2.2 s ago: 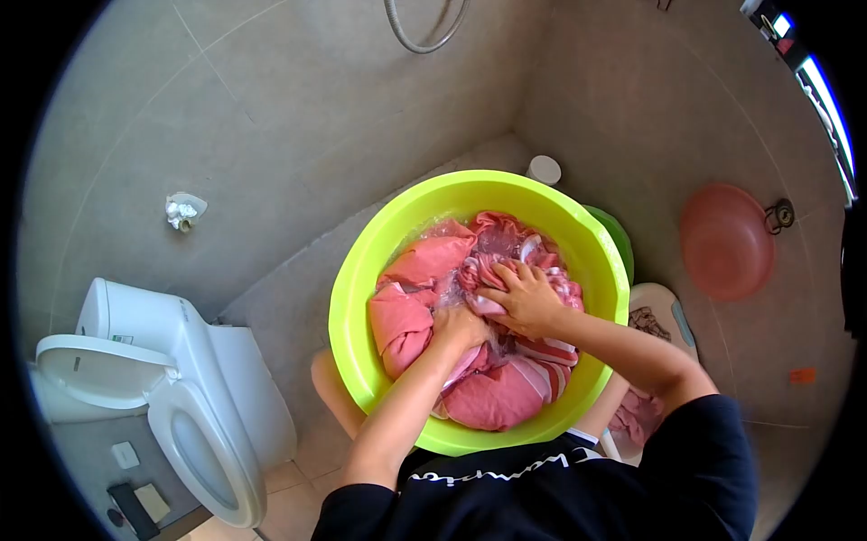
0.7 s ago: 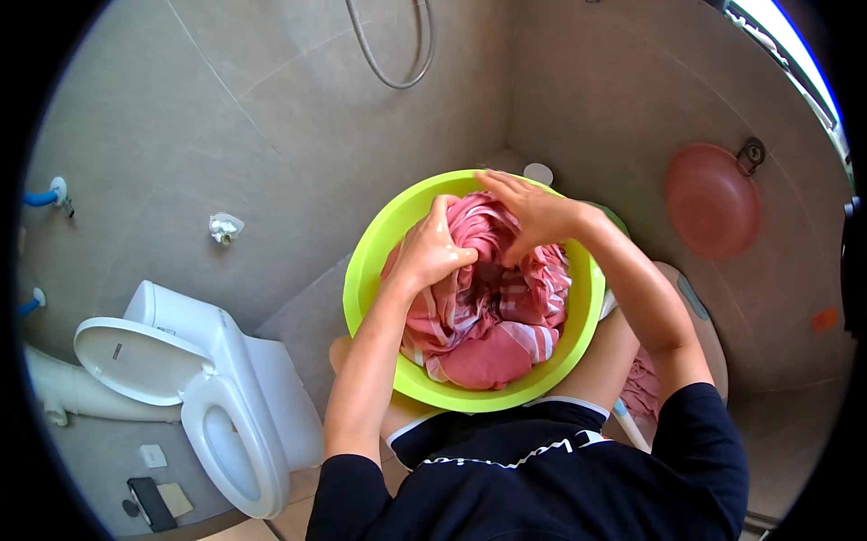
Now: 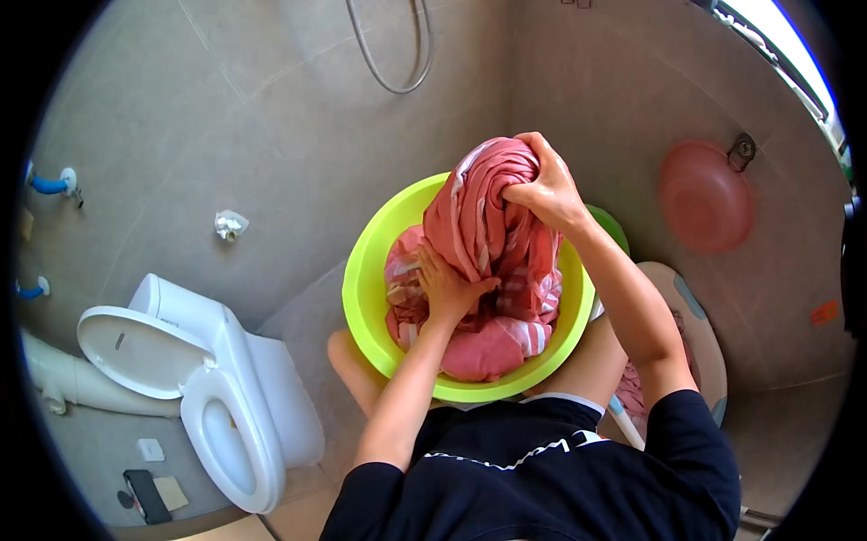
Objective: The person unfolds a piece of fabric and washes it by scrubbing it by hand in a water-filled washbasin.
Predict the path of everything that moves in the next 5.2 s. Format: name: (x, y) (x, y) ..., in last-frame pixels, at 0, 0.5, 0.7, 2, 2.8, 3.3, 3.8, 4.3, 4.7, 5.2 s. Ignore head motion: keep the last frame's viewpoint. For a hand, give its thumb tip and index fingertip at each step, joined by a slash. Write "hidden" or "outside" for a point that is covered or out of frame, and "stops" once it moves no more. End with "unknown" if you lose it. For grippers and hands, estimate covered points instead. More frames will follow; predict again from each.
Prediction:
pink fabric with white stripes: (481, 264) (491, 251) (497, 250) (479, 245) (470, 307) (467, 296) (479, 293) (472, 310) (470, 292) (474, 293)
left hand: (494, 278)/(422, 233) (460, 276)/(441, 236) (450, 274)/(442, 233) (393, 153)/(407, 142) (469, 269)/(453, 244) (492, 233)/(471, 214) (431, 223)/(416, 214) (475, 260)/(463, 238) (484, 240)/(477, 226) (443, 211)/(440, 224)
right hand: (507, 182)/(512, 142) (538, 153)/(542, 124) (556, 150)/(558, 125) (550, 185)/(560, 160) (473, 246)/(472, 225) (480, 204)/(469, 212) (510, 219)/(516, 219) (486, 253)/(482, 229) (489, 203)/(473, 208) (507, 227)/(510, 239)

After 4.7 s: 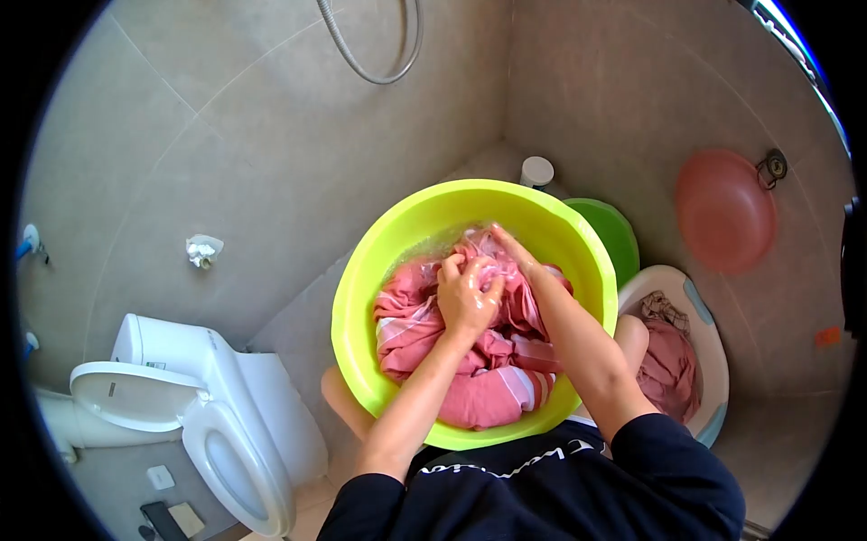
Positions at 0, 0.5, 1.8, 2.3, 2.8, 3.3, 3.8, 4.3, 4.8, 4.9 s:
left hand: (490, 273)/(482, 256) (440, 238)/(436, 248) (496, 316)/(472, 303) (492, 314)/(477, 295) (496, 320)/(475, 260) (461, 281)/(450, 238) (461, 270)/(457, 249) (498, 269)/(486, 265) (498, 325)/(456, 278) (494, 330)/(460, 290)
right hand: (494, 223)/(475, 227) (517, 259)/(519, 267) (472, 270)/(475, 258) (482, 293)/(479, 277) (538, 233)/(535, 224) (492, 287)/(491, 241) (491, 244)/(485, 237) (483, 254)/(472, 254) (476, 283)/(481, 244) (473, 287)/(472, 253)

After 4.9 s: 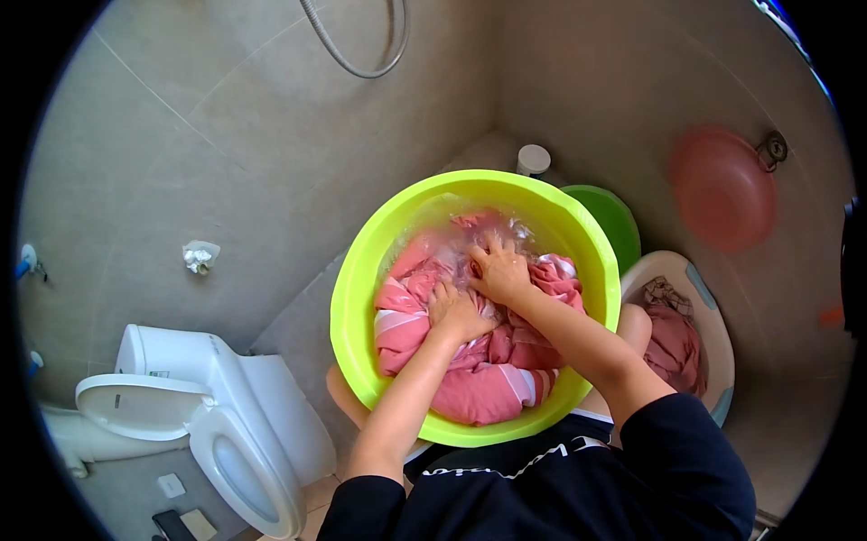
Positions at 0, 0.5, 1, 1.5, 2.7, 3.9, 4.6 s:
pink fabric with white stripes: (478, 327) (478, 329) (478, 326) (480, 331) (494, 317) (478, 353) (476, 320)
left hand: (498, 319)/(461, 280) (508, 310)/(503, 268) (502, 313)/(485, 294) (481, 298)/(470, 290) (494, 329)/(491, 289) (437, 277)/(450, 220) (469, 312)/(383, 258)
right hand: (474, 276)/(472, 241) (492, 301)/(476, 279) (468, 228)/(468, 214) (477, 257)/(475, 249) (522, 201)/(520, 190) (490, 318)/(403, 238) (511, 214)/(500, 151)

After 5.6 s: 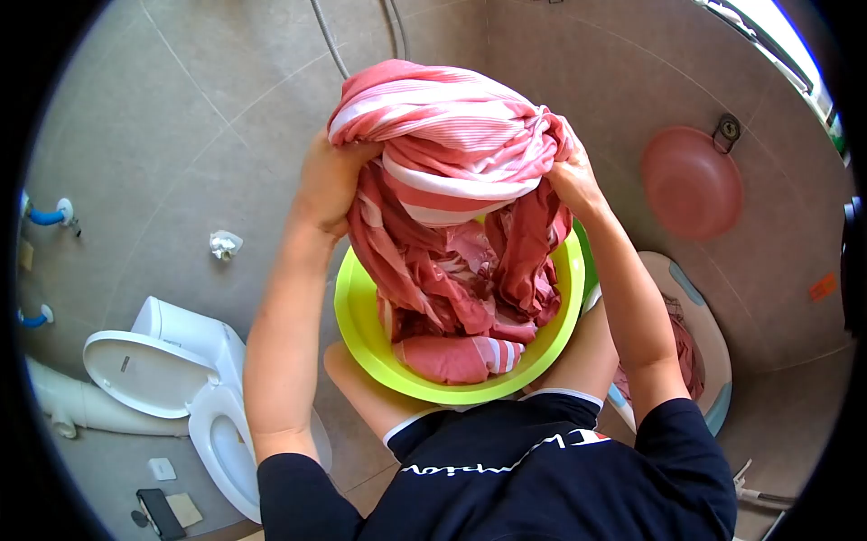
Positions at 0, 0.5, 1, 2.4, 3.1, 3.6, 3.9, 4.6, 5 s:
pink fabric with white stripes: (458, 223) (463, 292) (462, 310) (462, 309) (468, 317) (472, 311) (467, 310) (459, 298) (462, 308)
left hand: (375, 133)/(388, 110) (425, 261)/(400, 212) (449, 251)/(441, 230) (475, 291)/(454, 261) (471, 274)/(454, 263) (476, 283)/(464, 271) (470, 259)/(446, 231) (429, 255)/(421, 218) (450, 249)/(439, 227)
right hand: (527, 148)/(528, 117) (490, 232)/(483, 198) (470, 251)/(471, 235) (450, 243)/(450, 219) (458, 252)/(453, 241) (469, 278)/(457, 262) (456, 238)/(455, 232) (474, 259)/(464, 223) (470, 237)/(466, 225)

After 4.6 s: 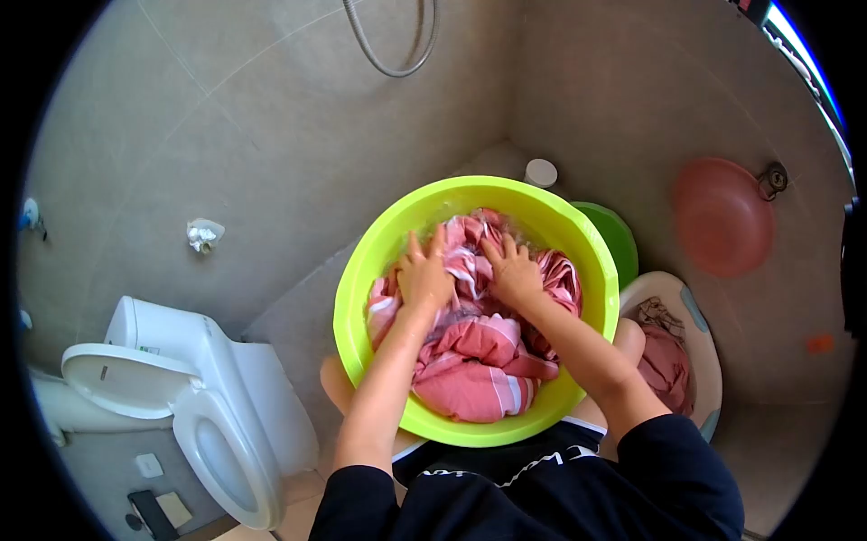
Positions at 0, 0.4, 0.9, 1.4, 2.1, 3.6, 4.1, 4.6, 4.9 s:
pink fabric with white stripes: (474, 322) (474, 330) (479, 329) (480, 327) (484, 330) (473, 329) (495, 317) (480, 326) (476, 333)
left hand: (443, 270)/(438, 225) (466, 260)/(454, 232) (510, 272)/(494, 259) (490, 303)/(457, 273) (494, 293)/(479, 260) (516, 281)/(494, 255) (463, 305)/(470, 285) (427, 275)/(429, 245) (410, 261)/(404, 229)
right hand: (494, 277)/(487, 235) (490, 249)/(486, 233) (477, 251)/(470, 240) (481, 250)/(496, 222) (492, 307)/(475, 287) (496, 237)/(478, 232) (524, 229)/(502, 208) (551, 251)/(547, 216) (519, 314)/(504, 230)

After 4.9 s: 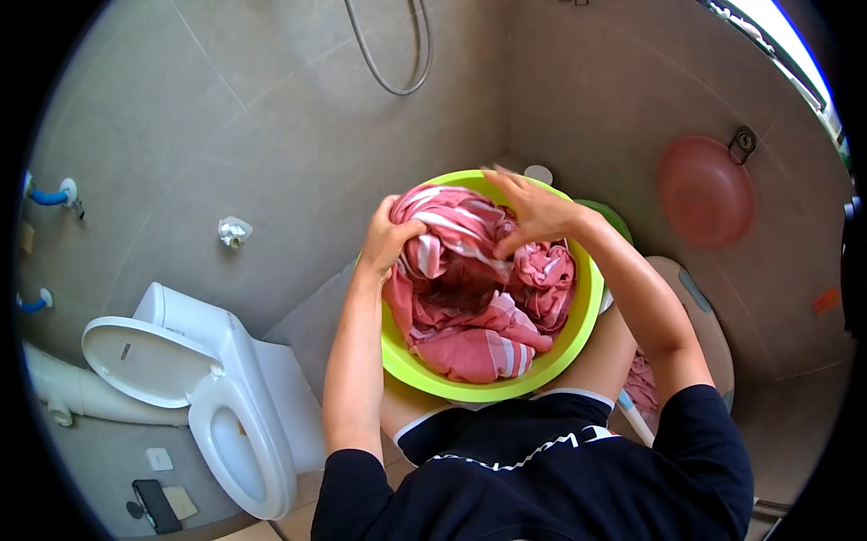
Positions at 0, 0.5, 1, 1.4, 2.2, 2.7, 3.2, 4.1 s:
pink fabric with white stripes: (477, 284) (486, 279) (513, 240) (512, 224) (483, 291) (476, 313) (484, 296) (477, 314)
left hand: (421, 223)/(415, 202) (467, 246)/(436, 183) (502, 260)/(492, 225) (442, 178)/(440, 148) (445, 255)/(417, 214) (468, 252)/(453, 241) (508, 225)/(492, 211) (502, 293)/(469, 289)
right hand: (511, 263)/(495, 200) (492, 222)/(481, 184) (521, 158)/(513, 103) (594, 137)/(595, 107) (511, 220)/(508, 193) (487, 248)/(479, 229) (495, 223)/(489, 224) (465, 250)/(467, 226)

